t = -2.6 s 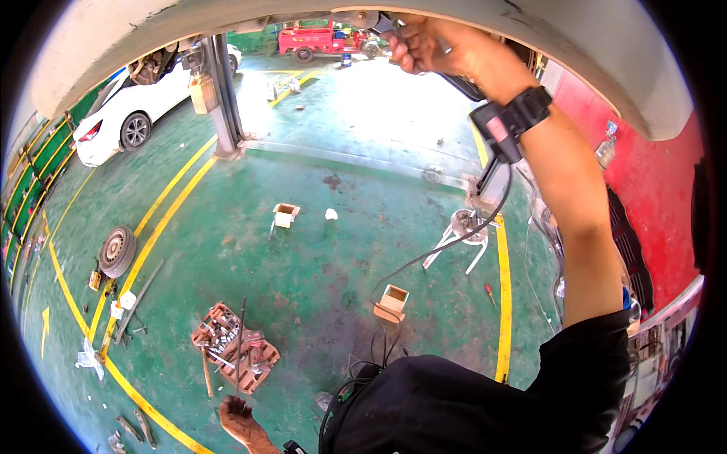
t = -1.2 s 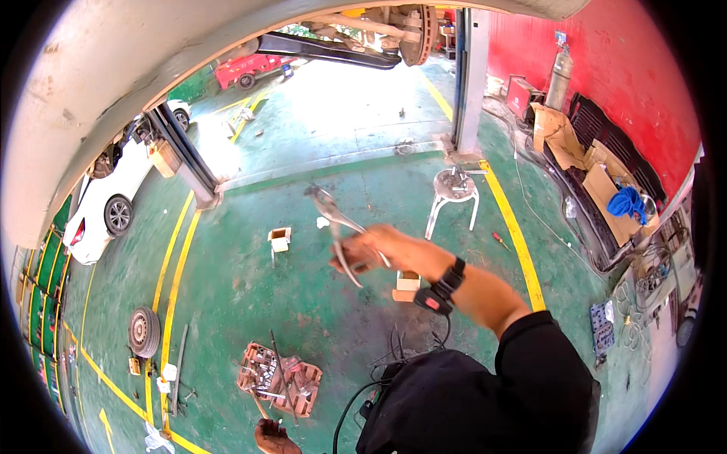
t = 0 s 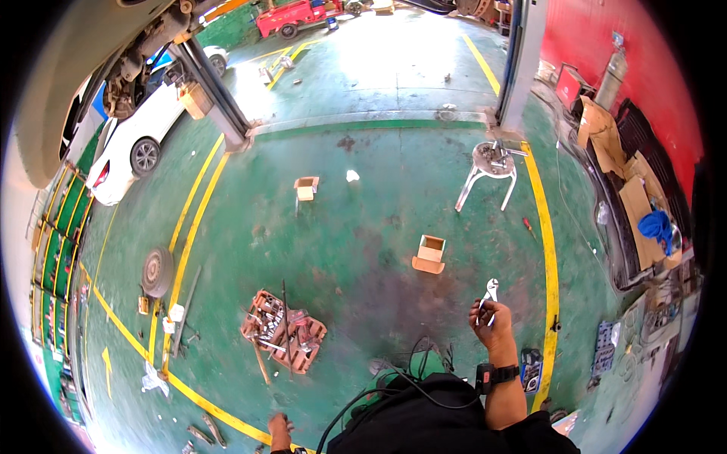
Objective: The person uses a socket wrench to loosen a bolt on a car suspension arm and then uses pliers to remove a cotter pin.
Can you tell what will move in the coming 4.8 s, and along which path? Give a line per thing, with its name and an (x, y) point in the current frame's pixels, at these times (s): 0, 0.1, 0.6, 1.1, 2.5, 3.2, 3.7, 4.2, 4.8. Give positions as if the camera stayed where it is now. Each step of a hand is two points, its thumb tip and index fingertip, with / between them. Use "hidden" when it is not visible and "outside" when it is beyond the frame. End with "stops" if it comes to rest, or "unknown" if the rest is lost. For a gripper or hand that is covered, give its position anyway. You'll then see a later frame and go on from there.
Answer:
silver slip-joint pliers: (490, 296) (495, 294) (513, 279) (499, 274) (511, 272) (535, 186) outside outside hidden
left hand: (282, 413)/(286, 415) (294, 434)/(298, 436) (330, 445)/(319, 440) (354, 453)/(343, 452) (336, 424)/(334, 424) (329, 425)/(328, 423) (306, 366)/(312, 365) (302, 363)/(311, 370) (316, 306)/(321, 310)
right hand: (487, 303)/(481, 300) (492, 300)/(485, 298) (509, 287)/(505, 289) (495, 285)/(494, 287) (504, 285)/(505, 289) (530, 216)/(532, 212) (538, 24)/(533, 1) (546, 8)/outside outside

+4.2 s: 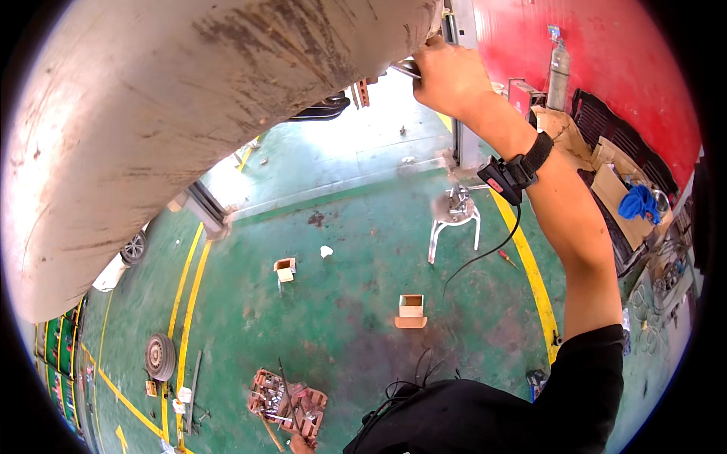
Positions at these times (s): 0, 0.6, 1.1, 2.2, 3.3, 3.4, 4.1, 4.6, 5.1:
silver slip-joint pliers: (404, 68) hidden hidden hidden hidden hidden hidden hidden (434, 171)
left hand: (299, 429)/(308, 434) (302, 380)/(307, 383) (320, 397)/(326, 397) (326, 408)/(334, 411) (325, 416)/(333, 419) (326, 413)/(333, 415) (327, 413)/(334, 417) (326, 420)/(334, 422) (329, 436)/(340, 437)
right hand: (428, 71)/(423, 47) (433, 19)/(424, 2) (408, 12)/outside (421, 17)/(420, 13) (404, 16)/(386, 1) (400, 8)/outside outside (386, 4)/outside (445, 213)/(447, 211)

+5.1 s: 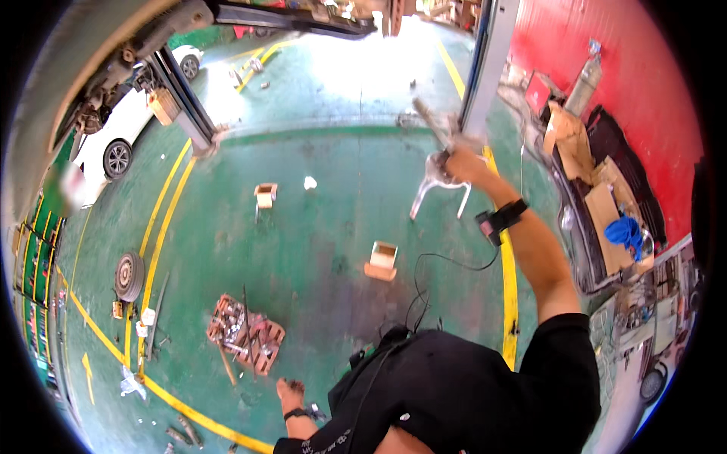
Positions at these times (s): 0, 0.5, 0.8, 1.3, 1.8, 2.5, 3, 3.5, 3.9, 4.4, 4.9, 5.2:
silver slip-joint pliers: (434, 127) (368, 290) (366, 303) (464, 340) (452, 445) (490, 447) (490, 447) (490, 447) (490, 447) hidden hidden hidden
left hand: (281, 378)/(292, 381) (249, 390)/(259, 396) (255, 368)/(265, 375) (259, 382)/(250, 372) (405, 239)/(399, 243) (500, 222)/(491, 227) (570, 246)/(563, 246) (605, 293)/(606, 290) (627, 368)/(626, 366) (628, 401)/(627, 401) (631, 392)/(630, 389) (627, 401)/(625, 400)
right hand: (440, 166)/(442, 166) (373, 296)/(376, 303) (378, 308)/(384, 320) (497, 351)/(484, 357) (494, 453)/(494, 445) (437, 441)/(443, 439) (485, 440)/(490, 437) outside unknown

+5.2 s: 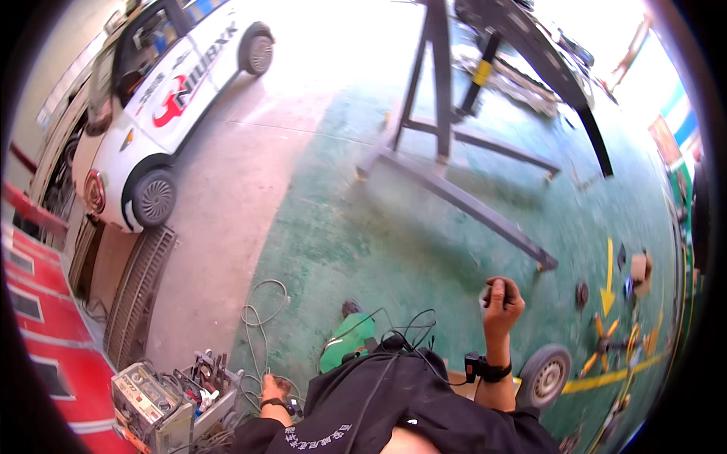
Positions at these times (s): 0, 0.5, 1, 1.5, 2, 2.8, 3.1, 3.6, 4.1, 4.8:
left hand: (271, 375)/(275, 378) (230, 277)/(232, 279) (230, 202)/(229, 204) (228, 104)/(229, 106) (249, 81)/(251, 84) (274, 17)/(274, 19) (274, 31)/(275, 33) (280, 22)/(278, 24) (258, 11)/(259, 14) (258, 8)/(260, 8)
right hand: (501, 280)/(491, 283) (394, 110)/(391, 115) (332, 24)/(330, 26) outside/(346, 1) outside outside outside outside outside outside

